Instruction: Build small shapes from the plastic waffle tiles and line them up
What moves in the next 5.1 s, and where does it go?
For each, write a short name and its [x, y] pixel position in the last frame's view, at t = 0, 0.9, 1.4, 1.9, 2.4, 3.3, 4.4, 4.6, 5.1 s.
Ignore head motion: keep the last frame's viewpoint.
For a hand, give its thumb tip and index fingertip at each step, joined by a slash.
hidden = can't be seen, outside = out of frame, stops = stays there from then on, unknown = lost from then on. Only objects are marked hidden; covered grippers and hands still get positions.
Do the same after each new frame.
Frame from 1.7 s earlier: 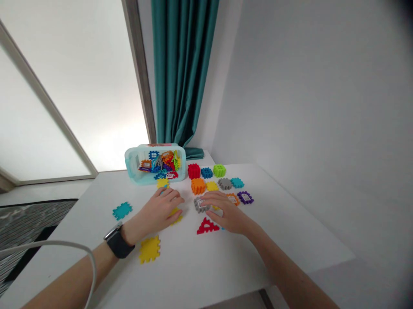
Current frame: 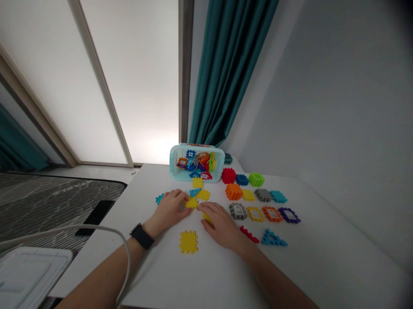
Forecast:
yellow square waffle tile: [192, 203] [199, 207] [198, 205] [199, 209] [198, 214] [200, 203] [198, 208] stops
left hand: [189, 209]/[187, 203] [195, 217]/[195, 200] [194, 214]/[194, 197] [194, 218]/[197, 200] [192, 221]/[197, 204] [190, 210]/[193, 201] [192, 218]/[194, 203] [191, 214]/[191, 201] [188, 206]/[191, 201]
right hand: [205, 221]/[196, 211] [204, 216]/[199, 208] [208, 215]/[201, 204] [211, 210]/[203, 203] [209, 214]/[203, 208] [210, 209]/[207, 206] [205, 216]/[199, 202] [206, 215]/[201, 201] [207, 214]/[200, 205]

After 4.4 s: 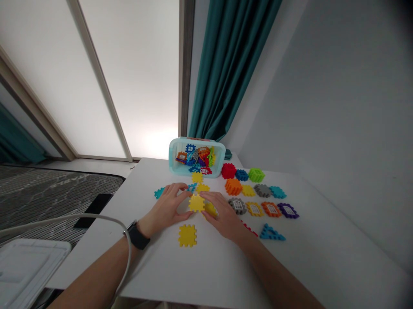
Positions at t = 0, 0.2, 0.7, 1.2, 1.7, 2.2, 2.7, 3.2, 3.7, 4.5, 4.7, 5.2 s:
yellow square waffle tile: [197, 203] [197, 202] [196, 201] [195, 206] [196, 206] [197, 204] [198, 203] [204, 201] [235, 192] [249, 188] stops
left hand: [191, 212]/[193, 197] [190, 209]/[191, 195] [187, 201]/[190, 196] [186, 201]/[188, 202] [186, 202]/[190, 200] [193, 212]/[193, 198] [194, 211]/[193, 198] [200, 210]/[198, 196] [220, 201]/[221, 192] [227, 204]/[227, 198] stops
right hand: [205, 211]/[198, 196] [205, 209]/[200, 196] [206, 208]/[199, 200] [203, 214]/[197, 204] [203, 214]/[199, 206] [205, 213]/[201, 205] [205, 212]/[200, 206] [211, 210]/[204, 204] [241, 201]/[236, 193] [256, 194]/[251, 187] stops

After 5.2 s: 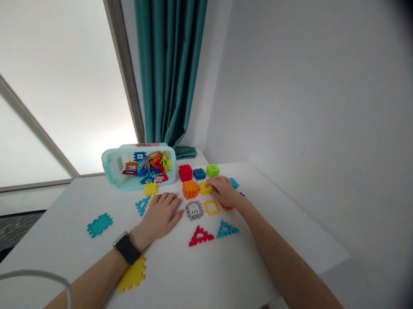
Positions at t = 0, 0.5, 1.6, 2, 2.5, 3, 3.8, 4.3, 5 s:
turquoise square waffle tile: [99, 225] [99, 225] [99, 225] [99, 225] [99, 225] [99, 225] [102, 222] [114, 217] [135, 225]
left hand: [181, 212]/[182, 205] [181, 212]/[182, 205] [181, 212]/[182, 205] [181, 212]/[182, 205] [180, 211]/[181, 205] [146, 206]/[149, 201] [98, 235]/[102, 217] [111, 229]/[114, 206] [131, 239]/[129, 233]
right hand: [213, 192]/[206, 188] [213, 193]/[206, 190] [213, 193]/[205, 190] [213, 193]/[204, 190] [212, 195]/[201, 191] [189, 207]/[177, 205] [138, 243]/[130, 237] [145, 240]/[132, 228] [145, 231]/[133, 233]

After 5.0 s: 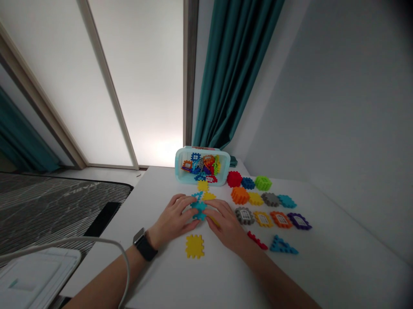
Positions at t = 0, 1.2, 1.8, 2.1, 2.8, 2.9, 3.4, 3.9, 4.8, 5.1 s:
left hand: [198, 219]/[198, 214] [200, 220]/[198, 205] [198, 220]/[197, 204] [198, 220]/[197, 204] [198, 218]/[197, 206] [196, 217]/[198, 207] [198, 225]/[203, 208] [199, 225]/[197, 210] [198, 222]/[198, 206] [197, 219]/[197, 204]
right hand: [208, 217]/[201, 215] [210, 211]/[207, 203] [207, 219]/[202, 205] [207, 219]/[203, 206] [210, 217]/[205, 206] [212, 217]/[206, 207] [213, 221]/[205, 212] [212, 221]/[204, 215] [210, 222]/[204, 213] [211, 219]/[205, 211]

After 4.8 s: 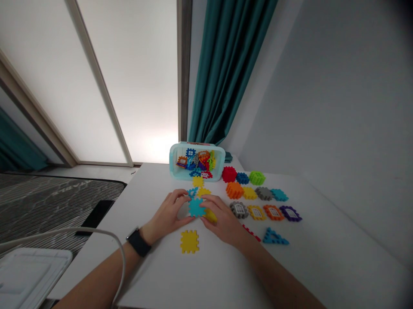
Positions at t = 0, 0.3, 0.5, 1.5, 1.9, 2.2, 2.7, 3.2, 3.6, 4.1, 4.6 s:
left hand: [193, 217]/[193, 202] [191, 215]/[192, 200] [191, 214]/[191, 199] [192, 215]/[193, 199] [192, 216]/[194, 200] [190, 214]/[189, 204] [185, 209]/[190, 204] [186, 211]/[192, 206] [191, 219]/[192, 205] [190, 219]/[191, 204] [189, 212]/[189, 207]

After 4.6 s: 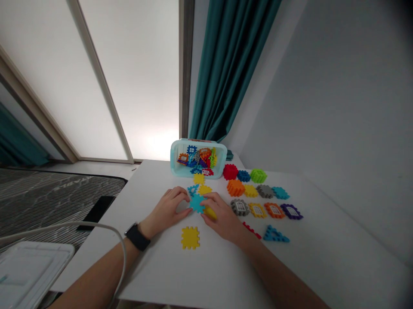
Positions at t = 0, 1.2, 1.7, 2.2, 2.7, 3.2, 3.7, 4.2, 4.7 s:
turquoise square waffle tile: [197, 203] [199, 206] [211, 205] [254, 204] [286, 198] [282, 191] stops
left hand: [190, 209]/[190, 204] [191, 208]/[194, 200] [204, 215]/[205, 198] [243, 211]/[245, 198] [260, 218]/[264, 215] [265, 221]/[270, 218] stops
right hand: [205, 214]/[199, 207] [204, 214]/[200, 208] [218, 215]/[211, 209] [259, 216]/[254, 208] [291, 209]/[287, 202] [291, 198]/[284, 190] [288, 199]/[282, 191] stops

